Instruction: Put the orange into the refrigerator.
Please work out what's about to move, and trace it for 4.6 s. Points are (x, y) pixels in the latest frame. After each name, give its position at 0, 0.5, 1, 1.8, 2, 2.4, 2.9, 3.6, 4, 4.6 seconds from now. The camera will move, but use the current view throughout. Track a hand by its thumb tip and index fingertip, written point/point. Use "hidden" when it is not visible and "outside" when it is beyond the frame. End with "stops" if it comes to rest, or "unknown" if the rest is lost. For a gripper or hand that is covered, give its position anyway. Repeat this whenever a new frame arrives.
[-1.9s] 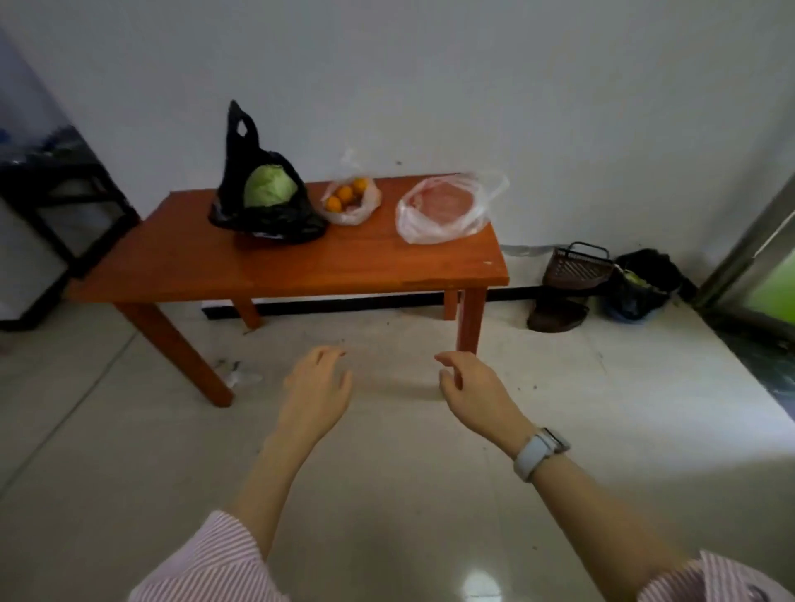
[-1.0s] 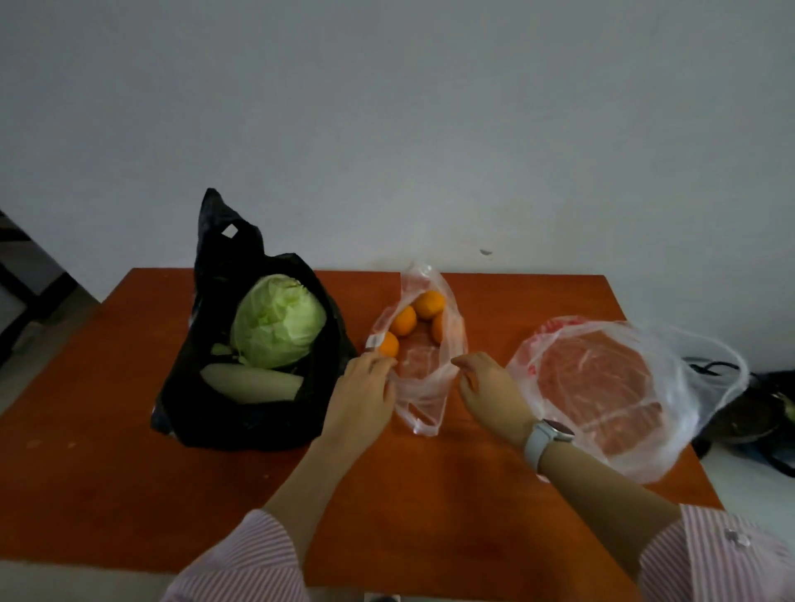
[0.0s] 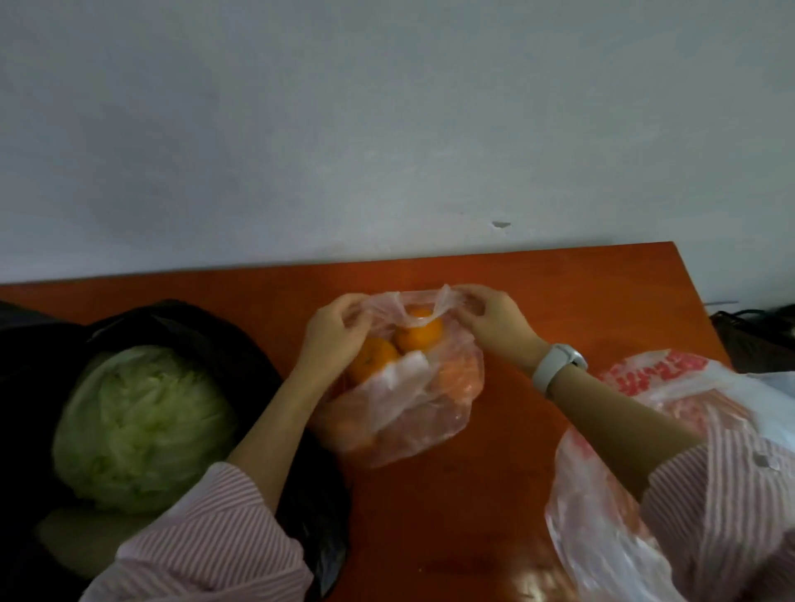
orange: (348, 429) (348, 429) (348, 429) (356, 416) (351, 425) (414, 549) hidden hidden hidden hidden
orange: (457, 376) (457, 376) (457, 376) (448, 376) (456, 385) outside hidden hidden hidden hidden
small clear plastic bag: (404, 379) (403, 376) (404, 391) (402, 401) stops
left hand: (375, 309)/(376, 301) (344, 326)/(357, 314) (400, 452)/(371, 422) (382, 428)/(341, 379) (381, 435)/(335, 379) (468, 552)/(415, 458) unknown
right hand: (451, 307)/(447, 292) (466, 336)/(451, 306) (462, 418)/(473, 350) (429, 391)/(464, 345) (438, 401)/(476, 343) (553, 576)/(636, 524) unknown

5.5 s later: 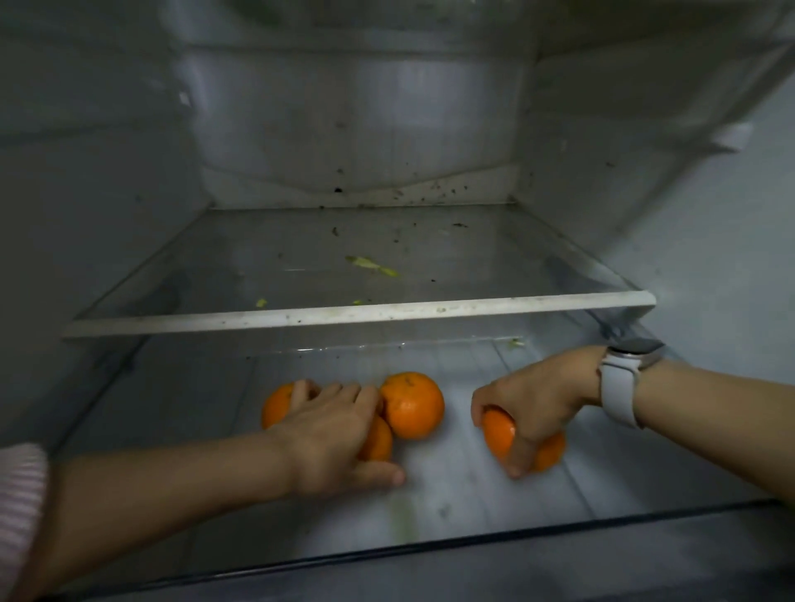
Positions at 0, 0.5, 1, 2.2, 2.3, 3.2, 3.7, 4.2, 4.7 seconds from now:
orange: (373, 439) (365, 458) stops
left hand: (407, 469)/(380, 415) (376, 378)/(360, 323) unknown
right hand: (505, 472)/(472, 421) (439, 380)/(407, 362) unknown

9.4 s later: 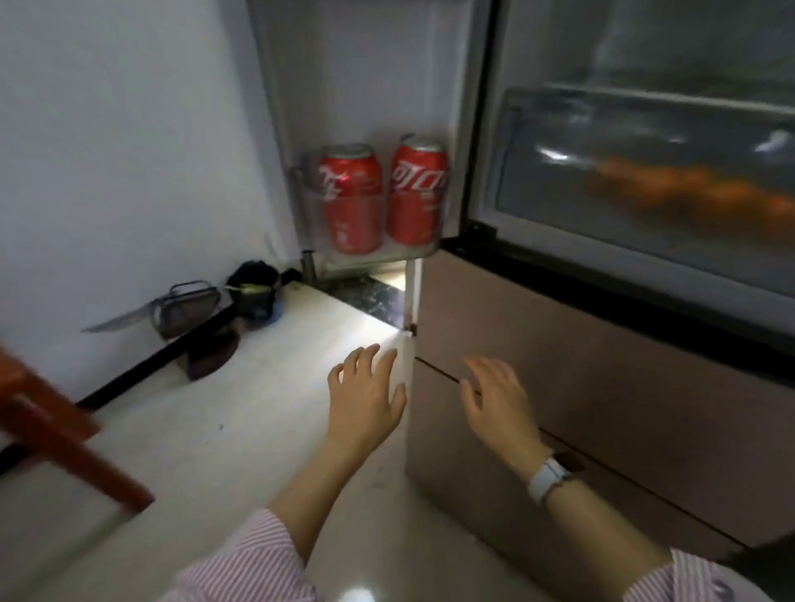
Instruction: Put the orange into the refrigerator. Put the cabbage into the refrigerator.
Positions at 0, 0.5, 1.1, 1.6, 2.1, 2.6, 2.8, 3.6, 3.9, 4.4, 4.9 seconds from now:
left hand: (400, 389)/(392, 368) outside outside outside outside outside outside outside outside outside outside
right hand: (466, 381)/(468, 360) outside outside outside outside outside outside outside outside outside outside

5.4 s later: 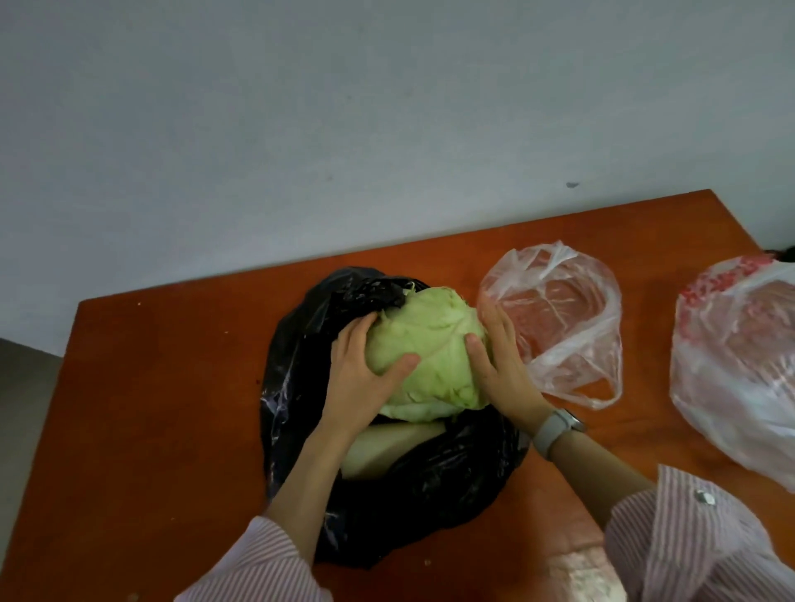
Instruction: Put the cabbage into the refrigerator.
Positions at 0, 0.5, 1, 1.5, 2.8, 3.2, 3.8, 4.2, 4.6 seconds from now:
green cabbage: (429, 354) (422, 351) (416, 352) (425, 346) (475, 220) (656, 277) hidden hidden hidden
black plastic bag: (385, 428) (384, 410) (389, 416) (380, 412) (445, 387) (445, 387) (445, 387) hidden hidden
left hand: (415, 353)/(378, 309) (327, 310)/(314, 293) (348, 274)/(356, 270) (332, 323)/(339, 293) (479, 171)/(400, 146) unknown
right hand: (465, 329)/(478, 287) (472, 318)/(451, 297) (450, 325)/(455, 300) (464, 303)/(450, 281) (535, 126)/(524, 107) unknown

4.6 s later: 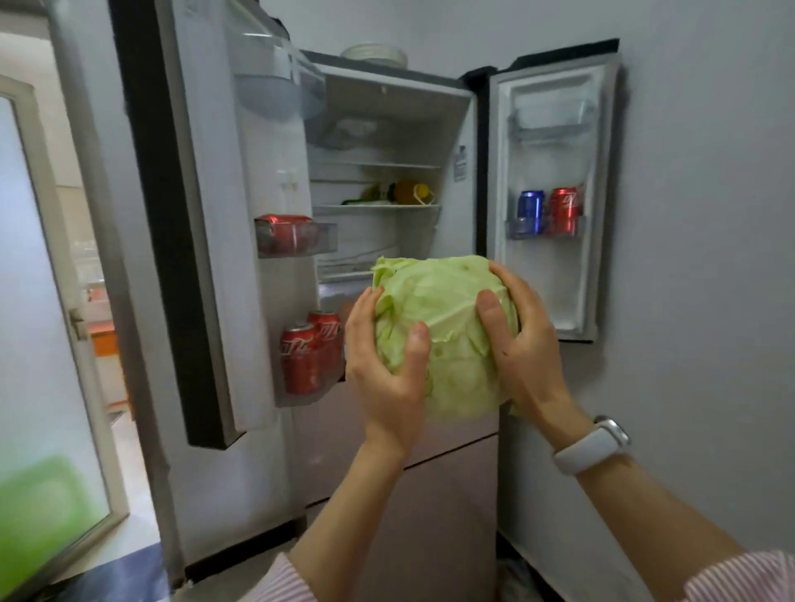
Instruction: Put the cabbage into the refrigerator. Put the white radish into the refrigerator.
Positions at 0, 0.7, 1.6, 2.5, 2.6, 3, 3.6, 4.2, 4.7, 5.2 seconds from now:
green cabbage: (442, 335) (425, 218) (384, 242) (388, 237) (389, 236) (397, 239) (397, 239) (397, 239) (397, 239) hidden
clear refrigerator drawer: (348, 298) (348, 298) (348, 298) (348, 298) (348, 298) (348, 298) (348, 298) (402, 264) (388, 285) (388, 285)
left hand: (416, 320)/(384, 288) (417, 207)/(402, 195) (372, 219)/(360, 220) (383, 255)/(379, 236) (383, 253)/(380, 234) (386, 250)/(382, 236) (400, 289)/(393, 270) (379, 308)/(369, 278) (378, 317)/(367, 295) (355, 498)/(329, 495)
right hand: (486, 294)/(481, 258) (441, 200)/(443, 186) (390, 226)/(393, 221) (397, 251)/(396, 231) (397, 249)/(395, 231) (409, 245)/(404, 237) (423, 292)/(420, 271) (410, 310)/(400, 275) (402, 301)/(397, 295) (387, 437)/(376, 441)

